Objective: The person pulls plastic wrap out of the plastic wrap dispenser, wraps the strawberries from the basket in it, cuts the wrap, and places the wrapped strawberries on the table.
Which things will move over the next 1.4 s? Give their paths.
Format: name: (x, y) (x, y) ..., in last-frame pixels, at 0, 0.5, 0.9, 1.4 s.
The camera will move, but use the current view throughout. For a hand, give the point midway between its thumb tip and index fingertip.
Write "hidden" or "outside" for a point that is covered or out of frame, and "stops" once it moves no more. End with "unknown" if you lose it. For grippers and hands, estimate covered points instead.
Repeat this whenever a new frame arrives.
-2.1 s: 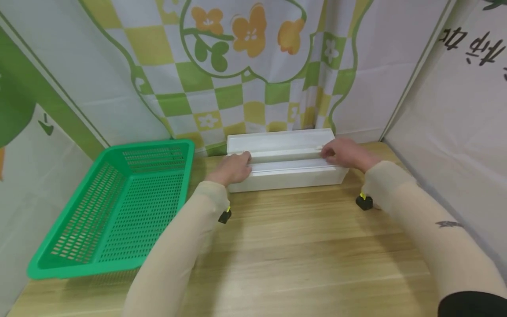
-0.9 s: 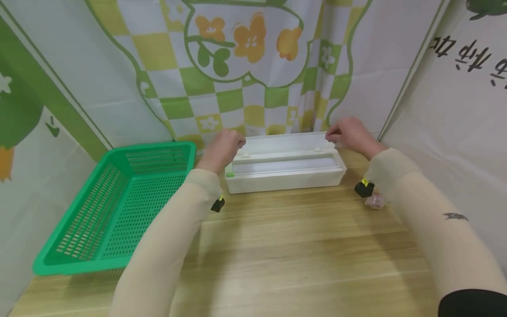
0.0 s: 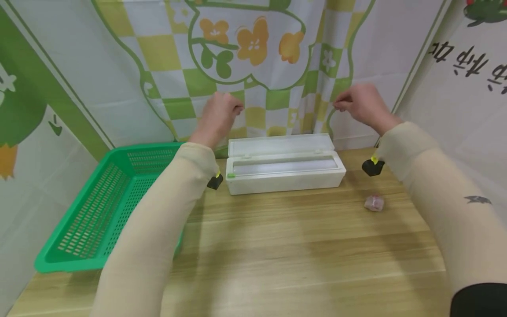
clear plastic wrap sheet: (287, 134) (288, 121) (289, 110) (293, 102)
left hand: (232, 113) (223, 88) (228, 71) (232, 48)
right hand: (326, 106) (332, 81) (341, 62) (352, 45)

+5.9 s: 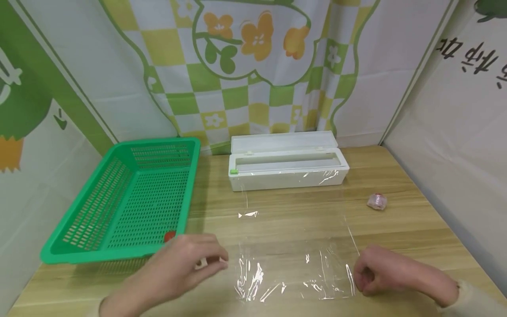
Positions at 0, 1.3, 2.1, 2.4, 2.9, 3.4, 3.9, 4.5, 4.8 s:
red strawberry: (170, 236) hidden hidden (169, 229) (171, 195) (204, 184) (257, 201) (293, 232) (296, 239)
left hand: (221, 262) (171, 227) (159, 238) (163, 230) (172, 197) (200, 186) (254, 206) (287, 232) (292, 240)

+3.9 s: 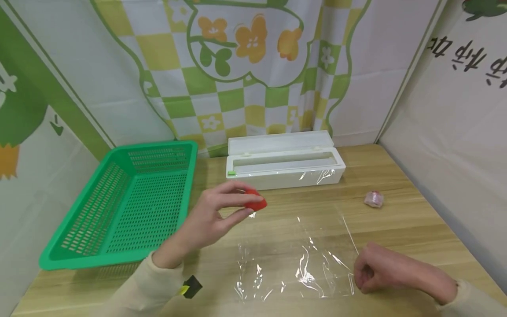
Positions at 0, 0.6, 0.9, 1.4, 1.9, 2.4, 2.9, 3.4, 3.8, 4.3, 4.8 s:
clear plastic wrap sheet: (293, 240) (293, 239) (293, 239) (294, 237) (294, 236) (296, 235) (297, 233) (294, 226) stops
red strawberry: (254, 201) (291, 232) (294, 239) (294, 244) (293, 245) (294, 246) (294, 246) (293, 248) (293, 246) (294, 248) (293, 250)
left hand: (252, 206) (285, 232) (290, 240) (290, 246) (289, 246) (291, 242) (291, 244) (291, 241) (292, 249) (287, 242) (286, 242)
right hand: (354, 285) (355, 285) (356, 285) (357, 286) (355, 287) (332, 293) (312, 287) (312, 253) (307, 231) (315, 232) (325, 241)

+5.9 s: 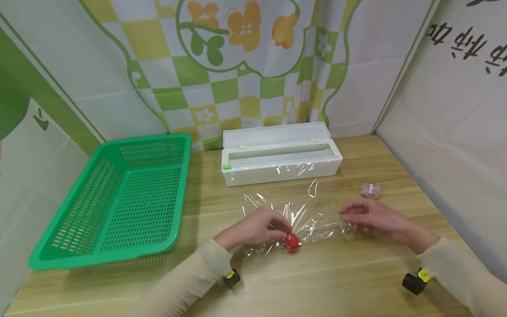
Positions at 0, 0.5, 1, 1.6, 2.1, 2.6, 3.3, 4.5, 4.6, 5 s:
clear plastic wrap sheet: (293, 217) (293, 217) (290, 217) (290, 217) (288, 215) (287, 209) (288, 208) (286, 204) (286, 203) (285, 199)
red strawberry: (292, 241) (292, 240) (292, 241) (292, 242) (291, 241) (291, 239) (290, 234) (288, 224) (287, 221) (286, 217)
left hand: (281, 234) (280, 233) (279, 233) (272, 228) (275, 235) (282, 244) (283, 233) (276, 219) stops
right hand: (334, 214) (337, 200) (293, 242) (282, 244) (280, 242) (281, 231) (287, 233) (284, 218) (283, 219) (281, 215)

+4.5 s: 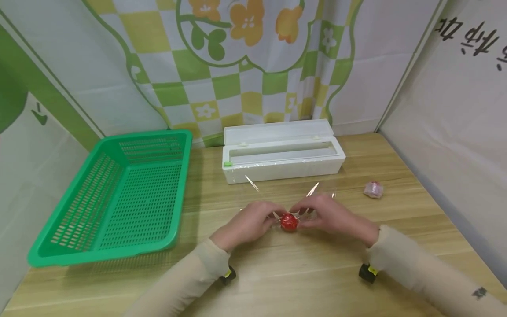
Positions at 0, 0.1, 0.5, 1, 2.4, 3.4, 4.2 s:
clear plastic wrap sheet: (288, 203) (288, 202) (286, 198) (284, 193) (283, 187) (279, 184) (273, 187)
red strawberry: (289, 223) (289, 220) (287, 216) (285, 210) (282, 198) (279, 190) (281, 191)
left hand: (277, 218) (275, 216) (276, 219) (273, 209) (270, 194) (263, 187) (233, 177)
right hand: (286, 218) (284, 218) (283, 214) (283, 209) (280, 194) (273, 190) (274, 191)

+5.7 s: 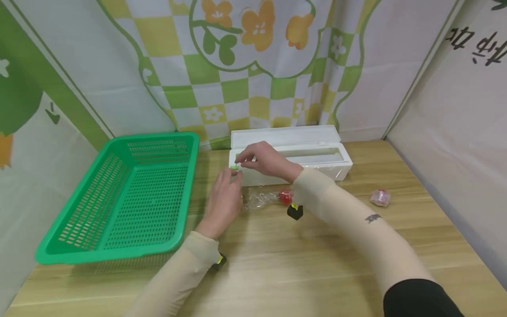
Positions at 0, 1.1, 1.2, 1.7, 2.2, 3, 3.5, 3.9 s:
clear plastic wrap sheet: (273, 195) (273, 195) (273, 195) (273, 195) (273, 195) (287, 196) (288, 204) (302, 222)
red strawberry: (286, 197) (286, 197) (286, 197) (286, 197) (286, 197) (287, 197) (287, 210) (289, 227)
small green slide cutter: (234, 167) (261, 166) (273, 165) (321, 162) (345, 159) stops
left hand: (231, 180) (230, 182) (229, 182) (230, 183) (229, 184) (231, 186) (234, 178) (273, 215)
right hand: (233, 165) (256, 167) (268, 166) (313, 163) (335, 162) (284, 195) (279, 211) (281, 227)

